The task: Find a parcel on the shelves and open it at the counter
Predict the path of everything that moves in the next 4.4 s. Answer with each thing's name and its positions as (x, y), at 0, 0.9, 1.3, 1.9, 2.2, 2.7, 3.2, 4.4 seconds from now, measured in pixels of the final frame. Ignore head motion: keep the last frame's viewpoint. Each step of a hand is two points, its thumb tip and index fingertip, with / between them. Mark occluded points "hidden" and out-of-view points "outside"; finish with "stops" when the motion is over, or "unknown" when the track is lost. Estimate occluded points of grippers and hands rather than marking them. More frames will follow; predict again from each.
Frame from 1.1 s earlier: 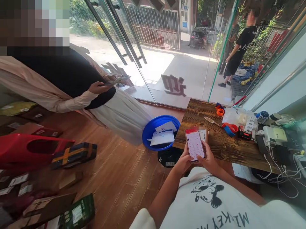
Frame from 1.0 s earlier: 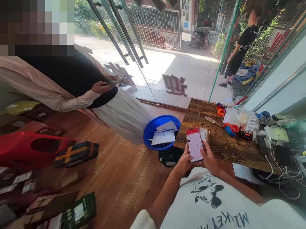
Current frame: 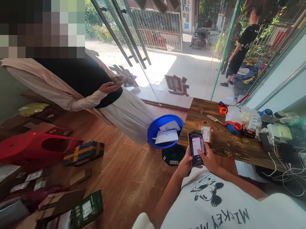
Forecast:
left hand: (193, 158)/(193, 141) (192, 158)/(196, 144) (192, 157)/(195, 143) (191, 156)/(192, 140) (191, 157)/(193, 141) (197, 166)/(192, 142) (195, 168)/(192, 143) (193, 173)/(193, 143)
right hand: (198, 149)/(197, 145) (195, 149)/(191, 136) (201, 152)/(197, 133) (205, 156)/(199, 141) (204, 160)/(196, 148) (207, 152)/(203, 139) (199, 147)/(197, 144) (200, 155)/(200, 140)

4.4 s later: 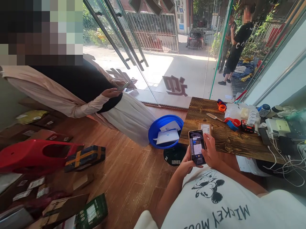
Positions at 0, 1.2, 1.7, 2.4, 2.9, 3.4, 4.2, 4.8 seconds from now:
right hand: (201, 149)/(200, 136) (207, 141)/(196, 138) (199, 151)/(197, 142) (199, 150)/(197, 145) (199, 147)/(198, 145) (205, 149)/(202, 137) (198, 156)/(194, 147) (198, 143)/(197, 137)

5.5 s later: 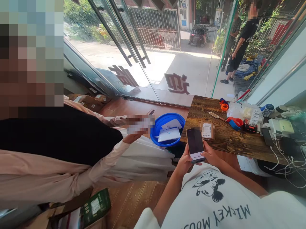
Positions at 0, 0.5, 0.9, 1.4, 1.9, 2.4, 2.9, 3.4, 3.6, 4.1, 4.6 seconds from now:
dark smartphone with tan edges: (196, 145) (197, 145) (197, 140) (194, 145) (193, 144) (181, 149) (177, 154) (176, 154) (176, 154) (177, 154) (184, 145)
left hand: (192, 161)/(192, 138) (192, 159)/(195, 138) (194, 155)/(194, 136) (195, 157)/(189, 142) (193, 156)/(189, 139) (179, 163)/(178, 144) (175, 168)/(174, 148) (174, 169)/(172, 148) (174, 169)/(172, 148) (175, 169)/(175, 148) (174, 146)/(176, 140)

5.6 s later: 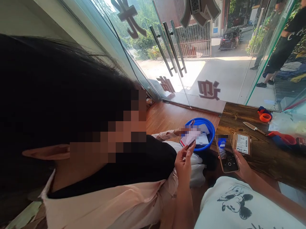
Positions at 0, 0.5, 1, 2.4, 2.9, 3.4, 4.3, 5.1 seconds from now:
dark smartphone with tan edges: (227, 153) (225, 154) (227, 156) (272, 157) (282, 157) stops
smartphone with pink-white screen: (190, 137) (191, 138) (190, 139) (232, 131) (236, 133) (237, 137) (236, 142) (238, 145)
right hand: (232, 150)/(222, 150) (229, 150)/(221, 152) (230, 151)/(220, 153) (271, 155)/(268, 157) (265, 142)/(262, 143) unknown

